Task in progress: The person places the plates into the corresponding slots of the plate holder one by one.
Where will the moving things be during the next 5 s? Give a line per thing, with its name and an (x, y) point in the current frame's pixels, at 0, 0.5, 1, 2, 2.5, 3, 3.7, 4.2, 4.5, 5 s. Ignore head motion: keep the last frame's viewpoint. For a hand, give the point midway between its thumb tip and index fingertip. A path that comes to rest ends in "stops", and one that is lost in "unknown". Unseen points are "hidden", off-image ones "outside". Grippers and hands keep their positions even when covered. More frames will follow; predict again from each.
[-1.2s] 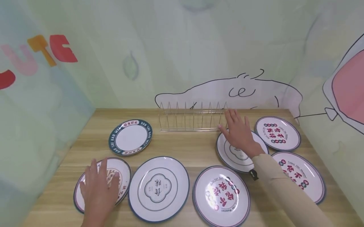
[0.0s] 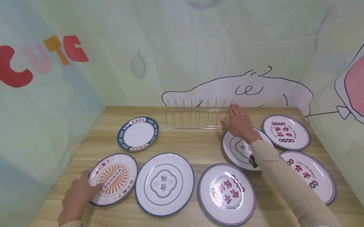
orange sunburst plate: (113, 180) (113, 180) (113, 179) (103, 178) (100, 163) (124, 143) (146, 133) (154, 129) (158, 126) (161, 121)
left hand: (91, 177) (92, 177) (93, 178) (76, 176) (72, 158) (101, 137) (128, 126) (138, 121) (143, 118) (147, 114)

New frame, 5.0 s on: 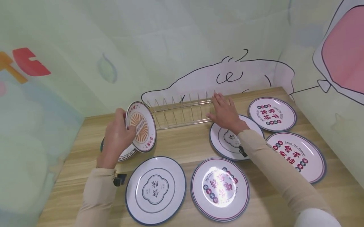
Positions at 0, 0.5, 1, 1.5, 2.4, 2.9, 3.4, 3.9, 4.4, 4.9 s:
orange sunburst plate: (140, 127) (143, 122) (145, 119) (146, 116) (147, 110) (147, 109) stops
left hand: (124, 121) (128, 117) (130, 114) (132, 111) (132, 106) (133, 105) (134, 105) (136, 105) stops

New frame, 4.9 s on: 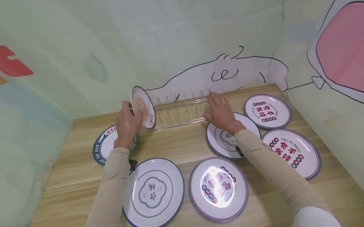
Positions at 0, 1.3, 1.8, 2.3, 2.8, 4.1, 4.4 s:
teal-rimmed lettered plate: (115, 143) (115, 143) (116, 144) (116, 144) (116, 144) (109, 143) (106, 143)
left hand: (131, 108) (93, 137) (90, 147) (95, 148) (96, 150) (83, 146) (80, 145)

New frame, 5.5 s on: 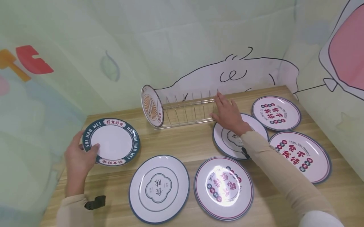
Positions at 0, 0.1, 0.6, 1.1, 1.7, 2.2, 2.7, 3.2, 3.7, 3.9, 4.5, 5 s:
teal-rimmed lettered plate: (111, 142) (112, 143) (117, 149) (128, 150) (144, 147) (151, 139) (156, 132) (159, 129) (161, 123) (161, 121) (161, 117) (160, 114)
left hand: (85, 137) (85, 137) (91, 138) (103, 137) (123, 132) (133, 124) (139, 119) (143, 114) (145, 110) (145, 108) (145, 104) (144, 102)

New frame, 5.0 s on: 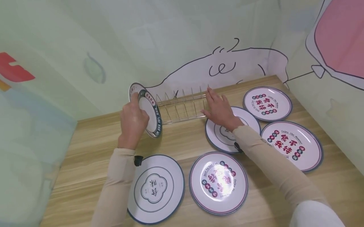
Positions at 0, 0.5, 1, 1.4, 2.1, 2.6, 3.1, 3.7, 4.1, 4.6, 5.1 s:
teal-rimmed lettered plate: (150, 113) (150, 110) (150, 107) (150, 107) stops
left hand: (132, 102) (132, 99) (133, 98) (133, 97) (136, 95) (136, 99) (134, 97) (134, 96) (129, 109) (130, 137) (137, 156)

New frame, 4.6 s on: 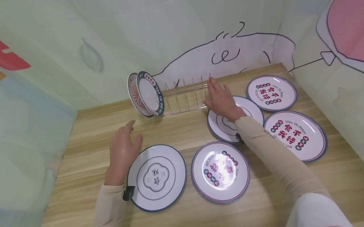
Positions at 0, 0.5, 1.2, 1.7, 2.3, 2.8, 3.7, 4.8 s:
blue-rimmed white plate with flower emblem: (156, 177) (156, 177) (157, 177) (156, 177) (152, 170) (152, 166) (154, 141) (151, 110)
left hand: (131, 127) (138, 146) (136, 159) (139, 161) (129, 157) (128, 147) (132, 124) (126, 93)

